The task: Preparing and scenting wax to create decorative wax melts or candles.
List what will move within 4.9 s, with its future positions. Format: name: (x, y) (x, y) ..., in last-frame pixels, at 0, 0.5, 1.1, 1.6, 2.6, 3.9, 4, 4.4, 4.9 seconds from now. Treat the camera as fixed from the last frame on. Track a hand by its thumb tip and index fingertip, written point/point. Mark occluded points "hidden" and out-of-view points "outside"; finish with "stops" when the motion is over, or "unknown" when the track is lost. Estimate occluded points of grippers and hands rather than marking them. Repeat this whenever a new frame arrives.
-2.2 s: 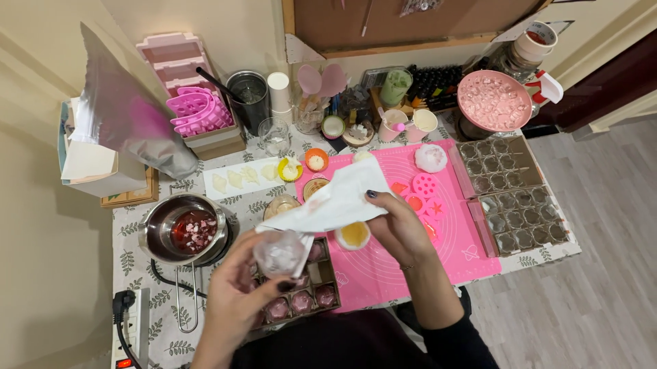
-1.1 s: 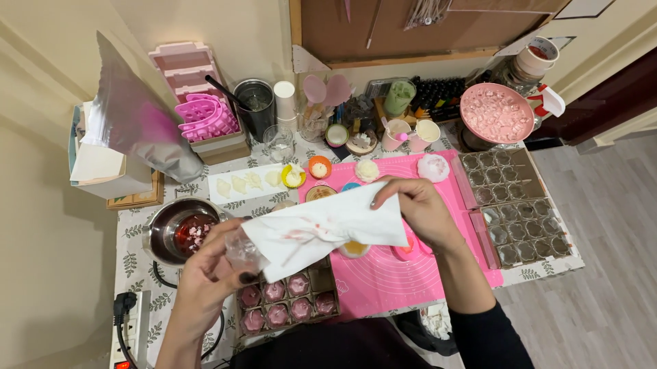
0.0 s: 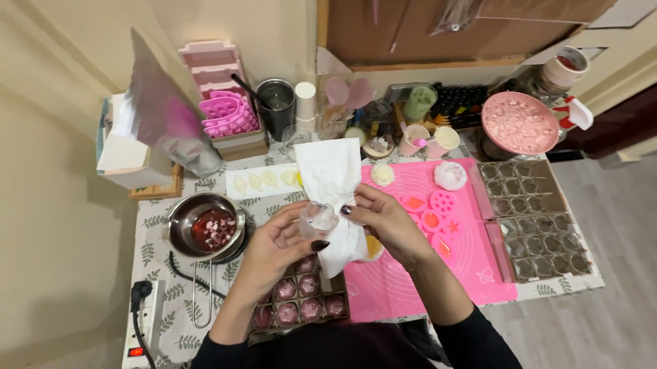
white paper tissue: (333, 200) (327, 225) (345, 226) (349, 231) (341, 242) (327, 215) (323, 219) (322, 210) (315, 209)
small clear empty glass: (318, 219) (296, 216) (326, 211) (338, 219) (328, 241) (308, 249) (299, 249) (314, 252) (312, 245)
left hand: (313, 243)/(311, 204) (294, 238)/(300, 205) (331, 234)/(319, 198) (335, 247)/(315, 198) (332, 259)/(323, 225) (286, 217)/(308, 201) (265, 213)/(286, 180) (354, 266)/(272, 180) (339, 274)/(303, 205)
right hand: (345, 211)/(336, 191) (356, 223)/(330, 209) (344, 229)/(333, 209) (364, 220)/(333, 214) (348, 222)/(325, 230) (323, 224)/(315, 205) (317, 235)/(313, 213) (323, 229)/(305, 223) (314, 229)/(302, 224)

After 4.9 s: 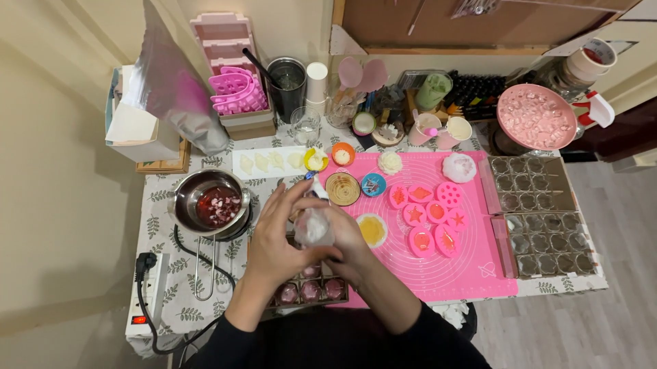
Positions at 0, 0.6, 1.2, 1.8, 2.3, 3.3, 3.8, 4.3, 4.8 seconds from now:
white paper tissue: (319, 191) (368, 211) (371, 230) (333, 233) (305, 243) (226, 264) (270, 258) (357, 270) (365, 254)
small clear empty glass: (314, 228) (283, 246) (285, 238) hidden hidden hidden hidden (289, 236) (289, 236)
left hand: (341, 258)/(307, 186) (290, 260)/(273, 213) (291, 252)/(274, 222) (285, 237)/(297, 220) (291, 231)/(303, 230) (234, 252)/(244, 246) (273, 248)/(279, 243) (349, 263)/(350, 261) (298, 251)/(296, 244)
right hand: (318, 212)/(306, 206) (376, 193)/(361, 202) (372, 213)/(358, 216) (346, 216)/(326, 222) (314, 236)/(306, 229) (244, 266)/(246, 243) (294, 255)/(292, 243) (366, 267)/(367, 268) (368, 257)/(371, 260)

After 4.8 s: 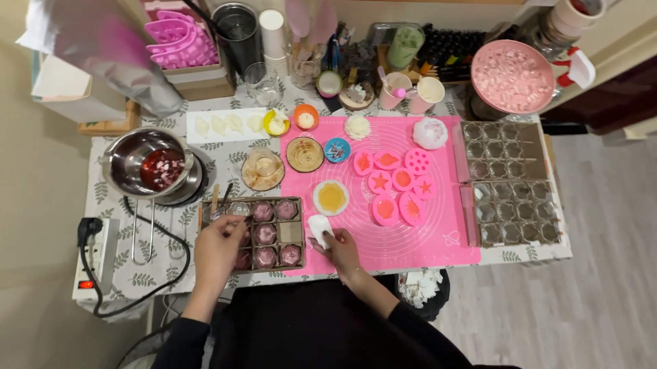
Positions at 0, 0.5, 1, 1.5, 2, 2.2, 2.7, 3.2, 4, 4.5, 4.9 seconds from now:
small glass with pink wax: (263, 211) (263, 211) (262, 207) (261, 202) (197, 213) (150, 235) (103, 273) (192, 286) (137, 272) (78, 255) (80, 250)
left hand: (243, 227)/(243, 220) (264, 220)/(248, 202) (265, 214)/(250, 206) (273, 213)/(248, 202) (221, 220)/(184, 206) (165, 234)/(134, 233) (108, 267)/(82, 273) (207, 306)/(154, 277) (168, 282)/(102, 256) (109, 261)/(45, 236) (107, 257)/(74, 230)
right hand: (326, 232)/(330, 234) (326, 245)/(332, 245) (333, 249)/(335, 246) (357, 216)/(333, 222) (370, 116)/(299, 110) (331, 107)/(252, 109) (265, 118)/(183, 130) (161, 68)/(26, 88) (162, 78)/(54, 90) (230, 197)/(228, 180) (243, 213)/(235, 207)

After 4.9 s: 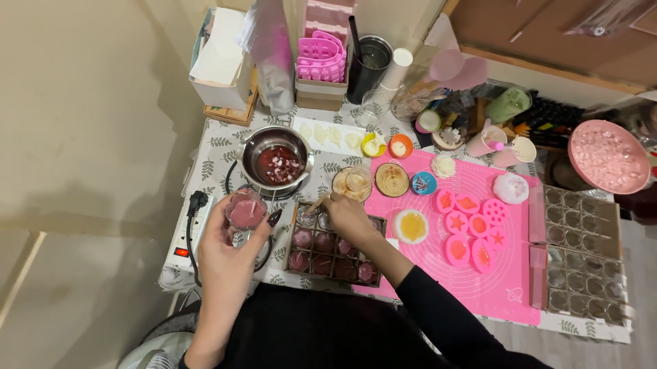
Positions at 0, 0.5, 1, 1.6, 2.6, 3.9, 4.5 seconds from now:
small glass with pink wax: (245, 210) (250, 212) (259, 217) (271, 200) (297, 199) (290, 188) (289, 190)
wooden craft stick: (317, 203) (313, 200) (311, 202) (354, 198) (307, 206) (296, 196) (296, 186)
left hand: (268, 222)/(245, 192) (272, 226)/(251, 191) (281, 233)/(261, 197) (258, 198)/(285, 187) (314, 205)/(295, 179) (302, 194)/(287, 173) (303, 193)/(289, 173)
right hand: (334, 213)/(327, 206) (324, 210)/(330, 206) (320, 202)/(320, 196) (379, 197)/(376, 197) (323, 220)/(330, 218) (307, 211)/(305, 196) (313, 190)/(312, 193)

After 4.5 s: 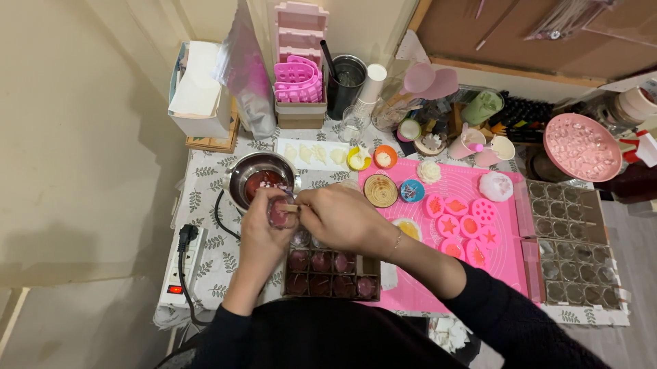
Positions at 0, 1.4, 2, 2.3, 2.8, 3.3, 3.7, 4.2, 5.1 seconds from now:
small glass with pink wax: (282, 212) (268, 215) (245, 192) (219, 196) (218, 205) (251, 203) (266, 202) (262, 188) (261, 191)
wooden craft stick: (288, 208) (281, 224) (263, 201) (275, 182) (275, 183) (273, 182) (264, 189) (270, 188) (265, 178)
left hand: (296, 213)/(281, 195) (286, 219)/(269, 200) (260, 197)/(237, 181) (234, 197)/(211, 184) (237, 201)/(213, 191) (267, 207)/(251, 189) (277, 214)/(267, 188) (275, 197)/(266, 178) (277, 202)/(263, 181)
right hand: (306, 210)/(305, 213) (296, 224)/(287, 227) (276, 205)/(270, 211) (285, 183)/(281, 187) (283, 190)/(291, 188) (299, 177)/(292, 179) (297, 191)/(272, 181) (288, 187)/(280, 186) (285, 178)/(285, 175)

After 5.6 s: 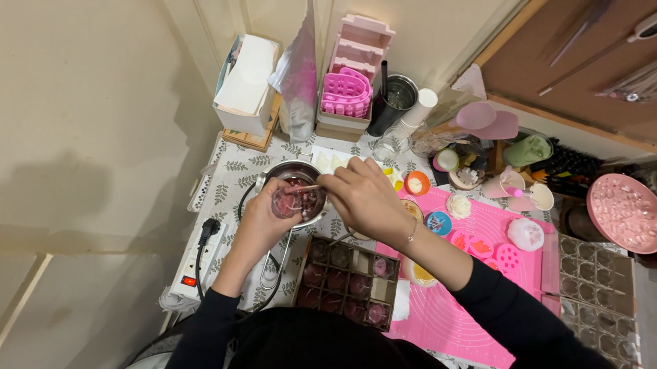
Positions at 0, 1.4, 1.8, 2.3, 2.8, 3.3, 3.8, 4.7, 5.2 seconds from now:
small glass with pink wax: (287, 201) (266, 205) (262, 209) (276, 205) (293, 197) (284, 200) (281, 202) (281, 198) (271, 188)
wooden craft stick: (303, 189) (304, 176) (296, 182) (311, 171) (320, 172) (297, 197) (292, 195) (291, 198) (279, 197)
left hand: (301, 215)/(290, 192) (277, 213)/(264, 198) (276, 213)/(259, 199) (288, 215)/(275, 197) (301, 209)/(290, 192) (297, 214)/(289, 186) (297, 209)/(287, 187) (290, 201)/(288, 183) (287, 196)/(276, 172)
right hand: (329, 196)/(320, 184) (314, 191)/(316, 186) (311, 193)/(309, 185) (324, 182)/(326, 181) (320, 190)/(318, 185) (311, 218)/(319, 217) (308, 209)/(304, 200) (309, 200)/(301, 196) (296, 203)/(289, 203)

